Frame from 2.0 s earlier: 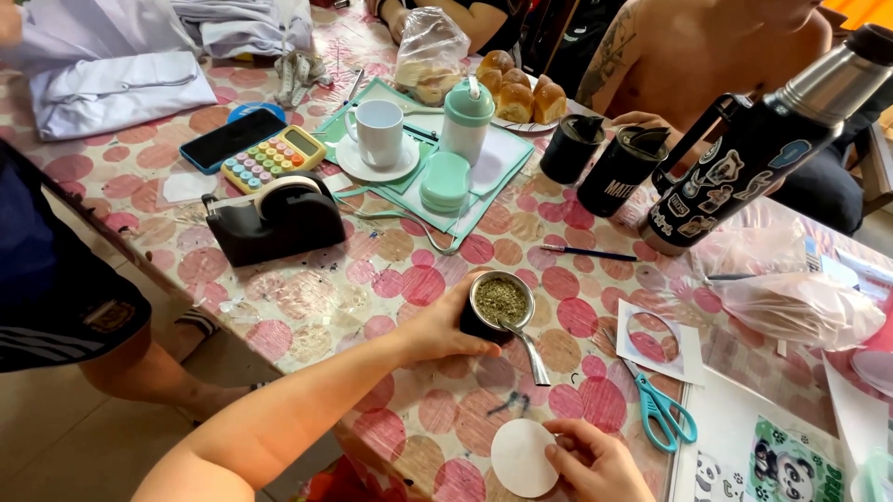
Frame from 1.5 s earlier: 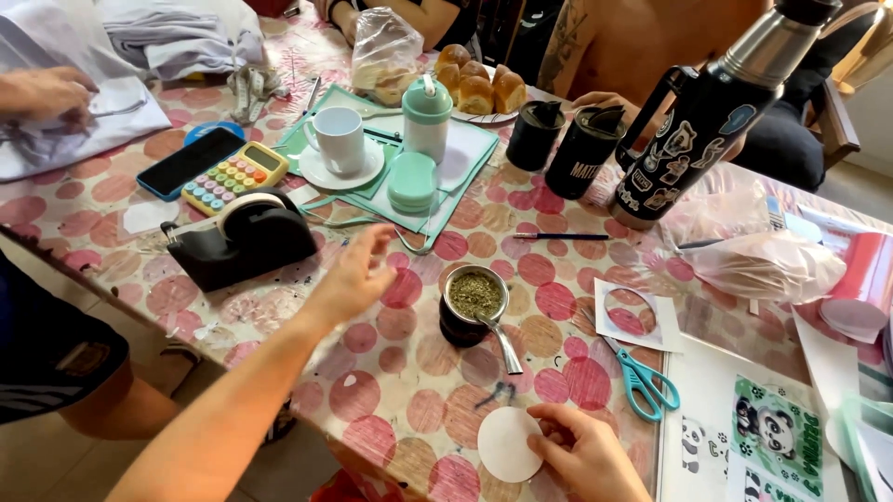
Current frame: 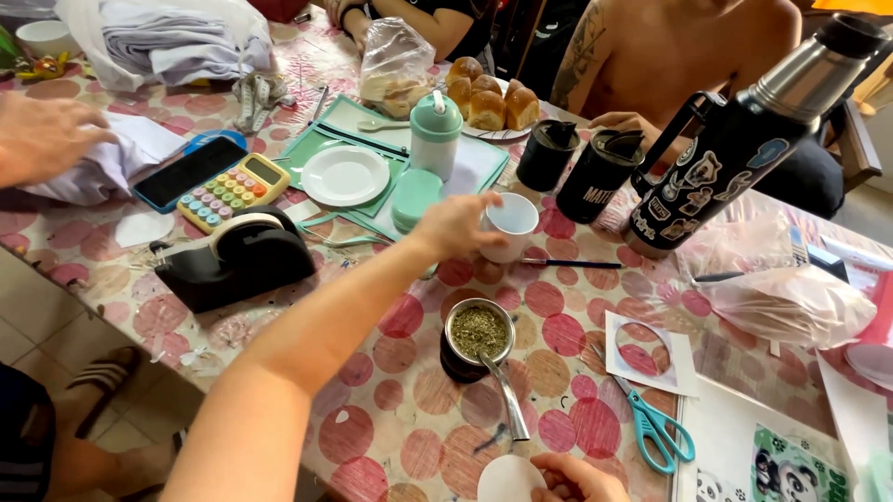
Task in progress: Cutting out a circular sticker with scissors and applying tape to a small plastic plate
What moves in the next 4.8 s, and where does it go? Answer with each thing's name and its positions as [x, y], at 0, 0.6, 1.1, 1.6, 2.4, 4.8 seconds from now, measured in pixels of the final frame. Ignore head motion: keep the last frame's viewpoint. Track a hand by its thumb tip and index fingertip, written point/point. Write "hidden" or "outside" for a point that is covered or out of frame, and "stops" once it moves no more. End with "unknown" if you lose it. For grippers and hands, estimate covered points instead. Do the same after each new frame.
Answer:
black mate cup with metal straw: [476, 340] [476, 340] [476, 340] [476, 340] [476, 340] [519, 339]
small white plastic plate: [345, 176] [343, 171] hidden hidden outside outside
round white paper sticker: [511, 481] [508, 486] outside outside outside outside
black tape dispenser: [233, 261] [233, 261] [233, 261] [233, 261] [233, 261] [292, 280]
left hand: [508, 244]/[499, 208] [360, 186]/[362, 189] unknown
right hand: [532, 495]/[534, 466] [536, 492]/[528, 464] [552, 471]/[557, 468] outside outside [499, 383]/[533, 317]

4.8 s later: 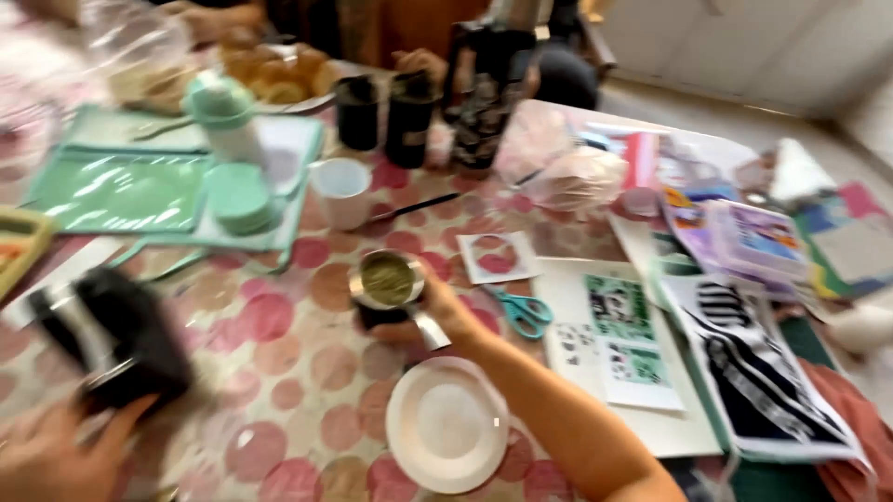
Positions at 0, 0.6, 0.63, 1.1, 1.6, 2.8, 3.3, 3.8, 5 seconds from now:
black mate cup with metal straw: [386, 290] [434, 283] stops
black tape dispenser: [114, 339] [129, 340] [130, 340] [136, 336] [215, 363] [288, 374] [267, 376] stops
left hand: [149, 404]/[90, 396] [220, 360]/[173, 346] [221, 360]/[174, 345] [111, 375]/[53, 276] [189, 426]/[153, 333] [264, 413]/[282, 357] [402, 480]/[406, 440] [435, 491]/[438, 431] [431, 485]/[438, 425]
right hand: [381, 334]/[391, 266] [414, 322]/[452, 253] [415, 325]/[453, 254] [469, 361]/[501, 281] [425, 393]/[422, 343] [359, 334]/[373, 335] [485, 436]/[494, 389] [473, 472]/[482, 412] [475, 472]/[486, 407]

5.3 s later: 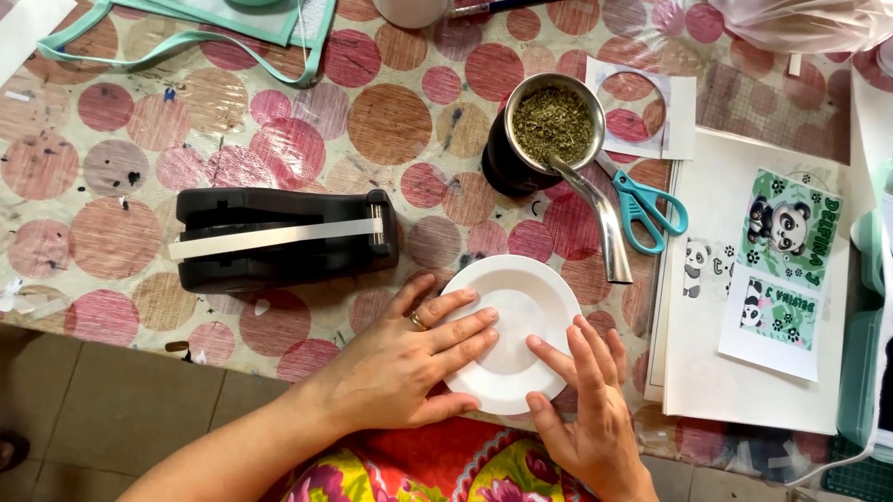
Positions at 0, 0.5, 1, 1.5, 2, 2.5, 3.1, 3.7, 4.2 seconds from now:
small white plastic plate: [509, 333] [511, 333] [504, 334] [499, 334] [502, 331] [498, 370] [495, 354] [495, 354] [506, 339]
round white paper sticker: [509, 332] [511, 332] [508, 332] [500, 334] [509, 333] [503, 341] [494, 352] [494, 352] [508, 339]
left hand: [475, 406]/[495, 334] [478, 404]/[499, 349] [483, 401]/[489, 349] [485, 381]/[486, 347] [484, 384]/[481, 359] [468, 366]/[463, 336] [279, 262]/[284, 222] [439, 419]/[458, 350] [479, 432]/[502, 347]
right hand: [533, 393]/[571, 335] [529, 392]/[572, 334] [548, 321]/[535, 307] [500, 289]/[499, 260] [493, 282]/[528, 257] [448, 280]/[445, 250] [389, 219]/[403, 219] [509, 297]/[487, 256] [528, 356]/[523, 351]

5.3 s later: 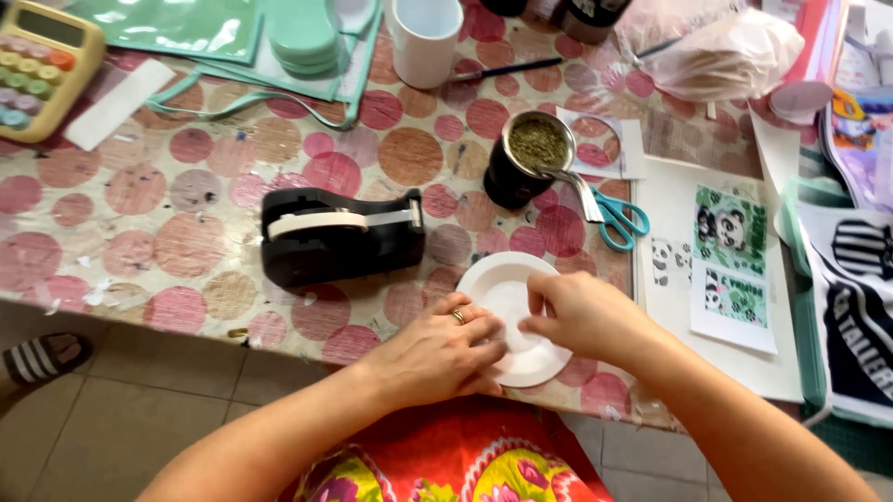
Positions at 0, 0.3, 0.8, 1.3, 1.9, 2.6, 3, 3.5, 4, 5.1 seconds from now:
small white plastic plate: [513, 318] [513, 325] [513, 325] [513, 325] [508, 316] [511, 324] [510, 324] [510, 322] [496, 310] [500, 334]
round white paper sticker: [512, 317] [513, 322] [513, 322] [513, 322] [510, 310] hidden hidden hidden hidden [499, 331]
left hand: [505, 386]/[508, 344] [375, 272]/[350, 222] [356, 248]/[368, 212] [451, 336]/[471, 324] [536, 375]/[526, 335] [503, 332]/[502, 307] [504, 333]/[503, 309] [500, 339]/[502, 312] [592, 386]/[579, 367] [358, 257]/[378, 220]
right hand: [528, 321]/[534, 307] [410, 218]/[402, 195] [428, 215]/[440, 219] [533, 278]/[528, 256] [541, 275]/[532, 270] [506, 280]/[510, 257] [507, 281]/[508, 259] [517, 282]/[531, 256] [518, 287]/[530, 262] [425, 208]/[435, 211]

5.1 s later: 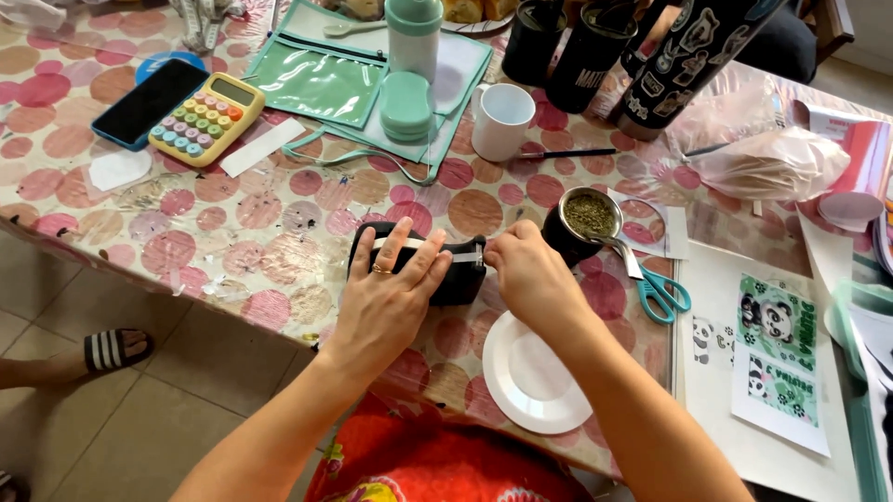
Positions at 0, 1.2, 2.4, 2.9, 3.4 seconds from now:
small white plastic plate: [541, 370] [544, 357] [725, 302] outside outside
round white paper sticker: [541, 367] [538, 354] [725, 302] outside outside
left hand: [428, 284]/[450, 255] [523, 424]/[536, 391] [499, 404]/[507, 387] unknown
right hand: [486, 254]/[493, 259] [546, 393]/[547, 368] [786, 335]/[774, 330] outside outside

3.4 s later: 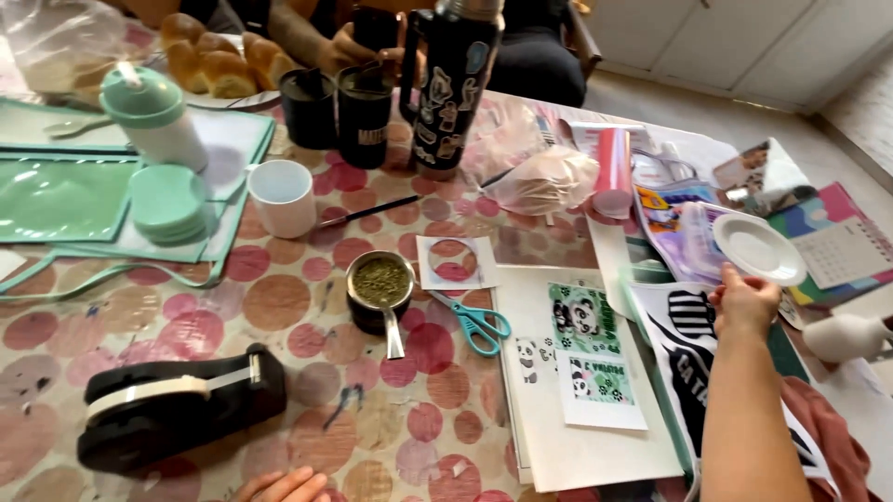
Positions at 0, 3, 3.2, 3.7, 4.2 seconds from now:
small white plastic plate: [759, 250] hidden [723, 263] stops
round white paper sticker: [759, 250] hidden [735, 262] [735, 262] hidden
white paper strip: [10, 264] outside outside [528, 257] [468, 243]
left hand: [322, 500]/[325, 485] outside outside outside outside
right hand: [728, 261]/[749, 278] outside outside/[366, 493] [537, 280]/[538, 270] [425, 323]/[427, 268]

